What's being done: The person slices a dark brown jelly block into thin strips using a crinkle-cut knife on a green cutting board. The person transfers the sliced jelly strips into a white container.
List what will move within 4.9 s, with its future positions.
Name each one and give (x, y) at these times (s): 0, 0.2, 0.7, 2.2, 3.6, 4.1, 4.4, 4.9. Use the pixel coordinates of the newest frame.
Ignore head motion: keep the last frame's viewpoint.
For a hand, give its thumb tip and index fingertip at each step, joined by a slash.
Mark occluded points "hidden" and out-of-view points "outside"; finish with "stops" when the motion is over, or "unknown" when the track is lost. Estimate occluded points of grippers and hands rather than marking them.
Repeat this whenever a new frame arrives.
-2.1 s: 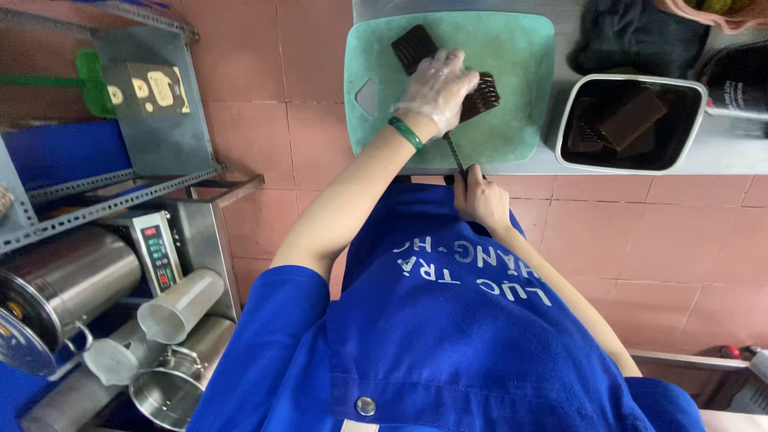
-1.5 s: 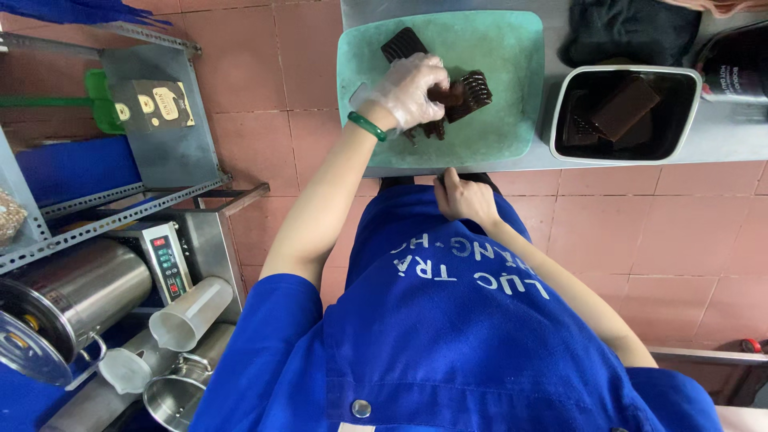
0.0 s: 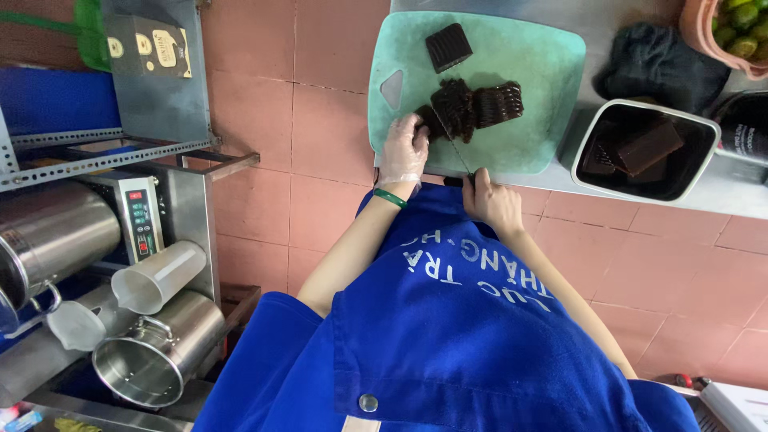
crinkle-cut knife: (454, 146) (452, 144) (445, 138) (441, 137) (432, 148) (505, 138) (505, 142) (500, 148)
dark jelly slab: (432, 120) (430, 121) (428, 118) (436, 112) (445, 107) (459, 100) (465, 101) (457, 99)
left hand: (423, 129)/(417, 117) (421, 130)/(415, 120) (419, 130)/(414, 119) (417, 130)/(412, 117) (414, 140)/(403, 128) (483, 123)/(455, 69) (462, 111)/(465, 78) (464, 106)/(463, 97)
right hand: (466, 177)/(480, 184) (466, 176)/(481, 183) (460, 172)/(475, 176) (454, 172)/(468, 172) (451, 181)/(466, 183) (504, 181)/(513, 189) stops

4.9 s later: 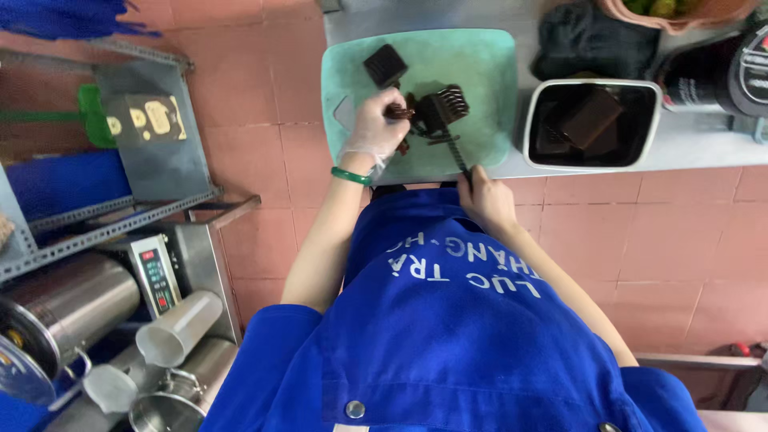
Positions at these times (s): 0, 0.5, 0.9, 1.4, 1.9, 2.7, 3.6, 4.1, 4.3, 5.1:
crinkle-cut knife: (454, 149) hidden hidden hidden (457, 168) (480, 165) (469, 170) (463, 167) (443, 171) (486, 166)
dark jelly slab: (400, 113) (622, 138) (602, 136) stops
bunch of jelly strips: hidden (428, 127) (428, 127) (428, 127) (428, 127) (428, 127) (428, 127) (418, 142) (414, 146) (471, 123)
dark jelly slab: hidden hidden hidden hidden hidden (432, 127) (423, 107) (416, 105) stops
left hand: (405, 118)/(401, 110) (590, 162)/(603, 159) (605, 146)/(610, 134) (614, 120)/(620, 117) (506, 95)/(530, 68) (423, 147)/(412, 123) (425, 124)/(419, 90) (413, 160)/(402, 122) (412, 157)/(404, 129) (476, 141)/(474, 107)
right hand: (461, 176)/(474, 181) (463, 187)/(471, 183) (462, 198)/(467, 192) (465, 193)/(479, 190) (465, 189)/(480, 193) (483, 202)/(492, 210) (475, 205)/(480, 207) (466, 204)/(470, 218) (448, 205)/(454, 221) (483, 194)/(484, 205)

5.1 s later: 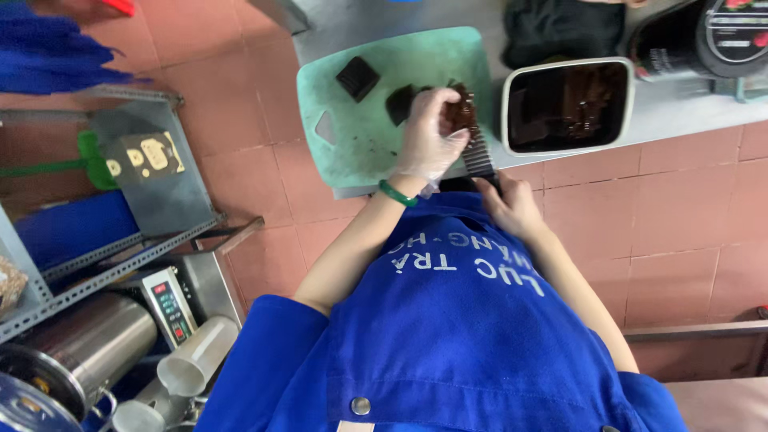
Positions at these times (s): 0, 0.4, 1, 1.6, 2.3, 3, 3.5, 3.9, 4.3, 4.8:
crinkle-cut knife: (479, 154) (614, 148) (616, 140) (609, 143) (468, 120) (609, 154) (560, 126) (459, 129) (436, 132) (440, 135)
bunch of jelly strips: (457, 114) (602, 119) (591, 107) (591, 107) hidden hidden hidden hidden hidden hidden
single jelly strip: hidden (484, 84) (484, 84) (484, 84) (469, 75) hidden hidden hidden hidden hidden
dark jelly slab: (400, 104) (400, 104) (400, 104) (400, 104) (400, 104) (400, 104) (408, 105) (412, 112) (411, 144) (409, 137)
left hand: (464, 131)/(456, 98) (596, 141)/(611, 107) (466, 95)/(458, 86) (455, 95)/(445, 86) (448, 86)/(456, 74) (579, 114)/(599, 87) (422, 124)/(405, 80) (404, 117)/(401, 94) (406, 153)/(409, 127) (410, 153)/(407, 138)
right hand: (480, 181)/(482, 192) (608, 189)/(618, 208) (611, 186)/(620, 206) (599, 188)/(605, 206) (471, 156)/(469, 163) (601, 195)/(612, 213) (554, 177)/(566, 194) (474, 168)/(493, 176) (452, 166)/(470, 169) (458, 169)/(470, 170)

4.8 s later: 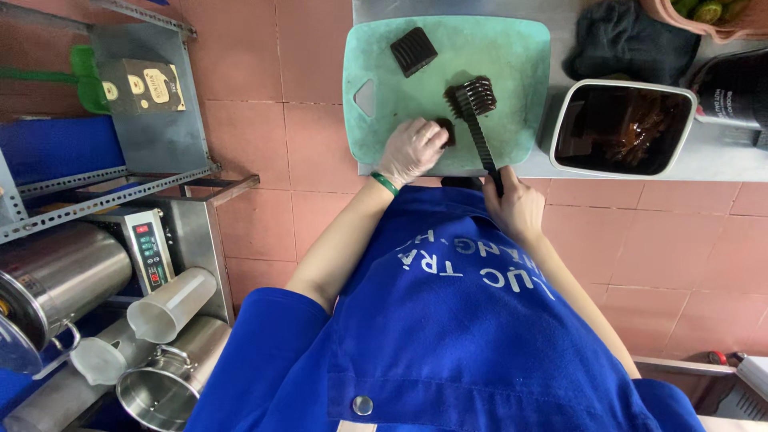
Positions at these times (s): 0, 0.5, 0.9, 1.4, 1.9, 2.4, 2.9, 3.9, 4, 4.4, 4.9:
crinkle-cut knife: (478, 138) (463, 139) (454, 131) (451, 132) (449, 133) (445, 142) (443, 137) (453, 134) (457, 149) stops
dark jelly slab: (443, 132) (435, 126) (436, 123) (435, 122) (434, 122) (436, 122) (436, 115) (442, 104) (442, 107) (441, 116) (441, 116)
left hand: (441, 150)/(444, 134) (427, 134)/(419, 111) (425, 125)/(418, 112) (424, 123)/(416, 110) (425, 125)/(416, 110) (425, 125)/(416, 110) (425, 125)/(416, 108) (438, 117)/(429, 103) (450, 102)/(444, 84) (462, 97)/(483, 86) (461, 100)/(467, 83)
right hand: (488, 178)/(500, 181) (473, 176)/(488, 177) (464, 173)/(479, 172) (464, 173)/(477, 174) (462, 176)/(476, 178) (458, 179)/(471, 179) (456, 179)/(470, 180) (460, 174)/(473, 176) stops

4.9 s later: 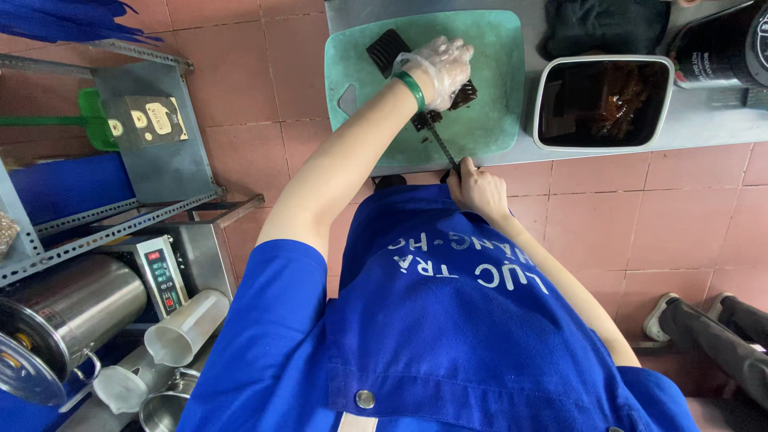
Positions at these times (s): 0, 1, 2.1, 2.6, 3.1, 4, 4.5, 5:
crinkle-cut knife: (443, 145) (436, 126) (427, 144) (420, 133) (414, 140) (409, 144) (408, 142) (446, 143)
dark jelly slab: (460, 84) (407, 116) (392, 124) (388, 128) (386, 127) (387, 119) (392, 118) hidden
left hand: (442, 97)/(446, 80) (395, 125)/(402, 116) (389, 135)/(380, 118) (389, 137)/(376, 123) (389, 135)/(375, 123) (384, 137)/(372, 123) (387, 135)/(373, 122) (433, 79)/(441, 57)
right hand: (453, 172)/(466, 172) (450, 164)/(463, 166) (441, 163)/(458, 165) (440, 158)/(457, 162) (437, 162)/(453, 164) (431, 168)/(447, 164) (431, 166)/(446, 166) (455, 162)/(473, 167)

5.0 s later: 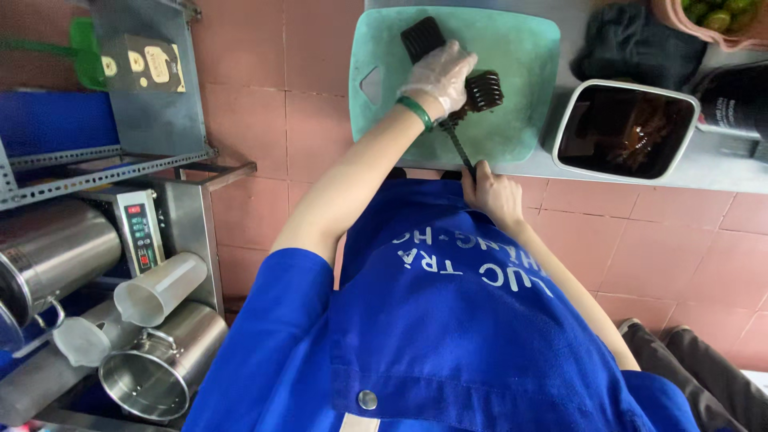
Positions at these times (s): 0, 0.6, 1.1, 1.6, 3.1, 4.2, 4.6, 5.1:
crinkle-cut knife: (460, 149) (445, 149) (443, 133) (431, 138) (458, 153) (436, 127) (426, 122) (423, 122)
dark jelly slab: (476, 89) (423, 103) (416, 130) (414, 137) hidden hidden hidden hidden
dark jelly slab: hidden (477, 96) (477, 96) (477, 96) (484, 94) (410, 113) (405, 115) (402, 119)
left hand: (459, 82)/(470, 62) (426, 110)/(418, 101) (408, 126)/(394, 98) (414, 138)/(404, 131) (479, 92)/(472, 79) (407, 122)/(390, 98) (400, 123)/(391, 113) (399, 123)/(394, 114)
right hand: (465, 170)/(481, 177) (451, 168)/(467, 173) (455, 170)/(470, 176) (444, 177)/(458, 177) (464, 177)/(479, 180) (446, 163)/(459, 167) (438, 159)/(453, 163) (436, 162)/(450, 165)

